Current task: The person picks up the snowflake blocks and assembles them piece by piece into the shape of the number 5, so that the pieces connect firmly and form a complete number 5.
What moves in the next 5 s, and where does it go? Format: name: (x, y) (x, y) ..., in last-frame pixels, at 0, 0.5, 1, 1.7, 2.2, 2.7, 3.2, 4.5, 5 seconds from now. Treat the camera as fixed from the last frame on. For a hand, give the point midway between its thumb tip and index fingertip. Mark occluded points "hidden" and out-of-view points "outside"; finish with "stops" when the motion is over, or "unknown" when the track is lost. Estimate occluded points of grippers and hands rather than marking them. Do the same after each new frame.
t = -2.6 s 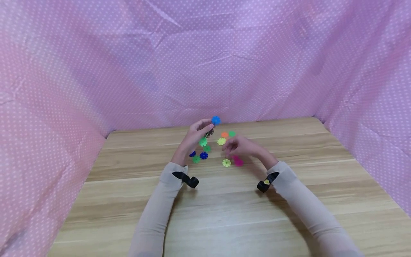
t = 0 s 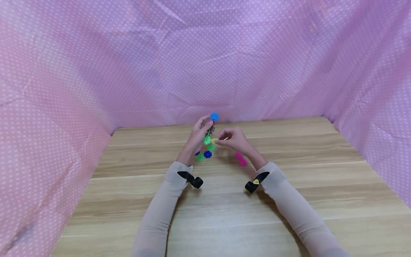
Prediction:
yellow snowflake block: (215, 141) (215, 141) (214, 140) (212, 137) (213, 138) (213, 140) (212, 141) (206, 139) (208, 139)
pink snowflake block: (243, 163) (243, 163) (243, 163) (243, 163) (243, 163) (243, 163) (243, 163) (240, 162) (237, 151)
right hand: (215, 141) (215, 142) (213, 142) (212, 139) (213, 139) (212, 141) (222, 147) (239, 163) (235, 151)

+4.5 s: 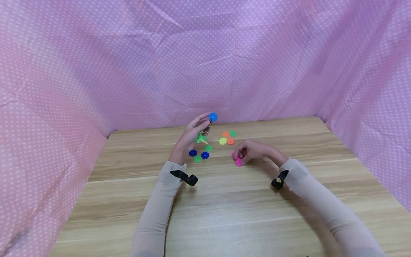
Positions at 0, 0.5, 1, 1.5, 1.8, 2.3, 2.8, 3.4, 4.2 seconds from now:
snowflake block assembly with light blue, brown and green pieces: (206, 130) (206, 129) (204, 126) (204, 126) (203, 126) (204, 125) (204, 120) stops
yellow snowflake block: (204, 141) (206, 141) (206, 139) (207, 139) (207, 139) (208, 135) (212, 132) stops
pink snowflake block: (239, 162) (235, 152) (218, 137) (216, 137) (214, 138) (214, 134) (217, 131) (220, 129) (222, 131)
left hand: (208, 118) (207, 117) (202, 114) (201, 114) (200, 113) (203, 114) (208, 118) (212, 129) (214, 131)
right hand: (237, 163) (233, 152) (217, 137) (214, 136) (214, 137) (214, 134) (217, 131) (219, 129) (221, 129)

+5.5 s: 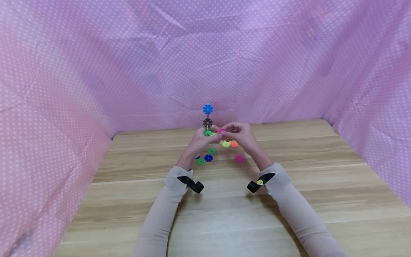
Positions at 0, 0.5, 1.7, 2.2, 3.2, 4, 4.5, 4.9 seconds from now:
pink snowflake block: (240, 158) (240, 158) (239, 158) (241, 156) (229, 136) (227, 132) stops
right hand: (220, 132) (225, 133) (238, 160) (240, 158) (229, 136) (228, 133) stops

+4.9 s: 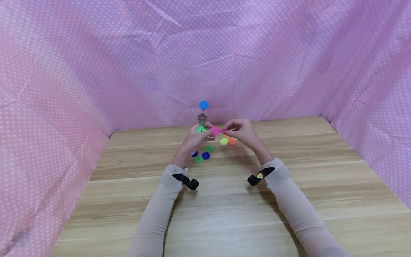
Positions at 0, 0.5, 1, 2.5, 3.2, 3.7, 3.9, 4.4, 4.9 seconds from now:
snowflake block assembly with light blue, brown and green pieces: (202, 118) (201, 121) (203, 122) (188, 115) (190, 116) (193, 118) (193, 119) (196, 122) (197, 123)
pink snowflake block: (215, 131) (215, 131) (217, 134) (204, 126) (205, 127) (206, 130) (206, 131) (209, 136) (208, 136)
pink snowflake block: (222, 131) (222, 131) (225, 134) (209, 126) (212, 126) (213, 131) (213, 133) (215, 138) (214, 138)
dark blue snowflake block: (205, 156) (205, 156) (205, 156) (205, 156) (205, 156) (210, 158) (212, 159) (217, 155) (221, 141)
left hand: (212, 129) (213, 132) (215, 134) (202, 126) (203, 128) (204, 131) (204, 133) (206, 138) (206, 138)
right hand: (222, 131) (223, 131) (224, 134) (216, 144) (204, 158) (208, 160) (211, 160) (216, 154) (220, 140)

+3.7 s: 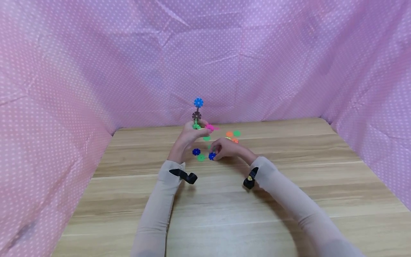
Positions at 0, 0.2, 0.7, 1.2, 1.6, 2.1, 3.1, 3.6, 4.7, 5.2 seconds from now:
dark blue snowflake block: (212, 156) (214, 156) (219, 152) (223, 139) (224, 134) stops
right hand: (210, 157) (213, 157) (218, 151) (223, 138) (225, 134) (225, 134) (222, 131) stops

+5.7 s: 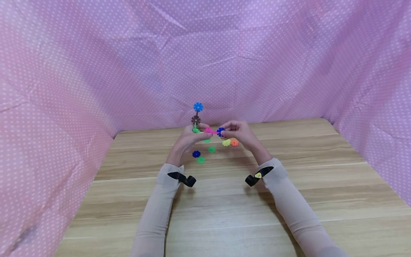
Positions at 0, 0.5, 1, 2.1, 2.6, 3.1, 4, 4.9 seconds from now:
snowflake block assembly with light blue, brown and green pieces: (196, 120) (195, 118) (203, 107) (204, 106) (201, 106) (202, 106) (203, 107) (208, 108)
pink snowflake block: (209, 131) (208, 130) (209, 124) (204, 125) (201, 125) (201, 125) (203, 126) (204, 126)
pink snowflake block: (215, 132) (213, 131) (214, 127) (208, 129) (204, 129) (204, 129) (206, 130) (207, 131)
dark blue snowflake block: (221, 132) (220, 131) (219, 130) (212, 133) (209, 133) (208, 133) (210, 134) (211, 136)
green snowflake block: (212, 150) (212, 150) (212, 150) (212, 150) (212, 150) (212, 150) (214, 153) (218, 133)
right hand: (220, 131) (220, 130) (220, 130) (217, 139) (214, 150) (210, 151) (212, 155) (219, 132)

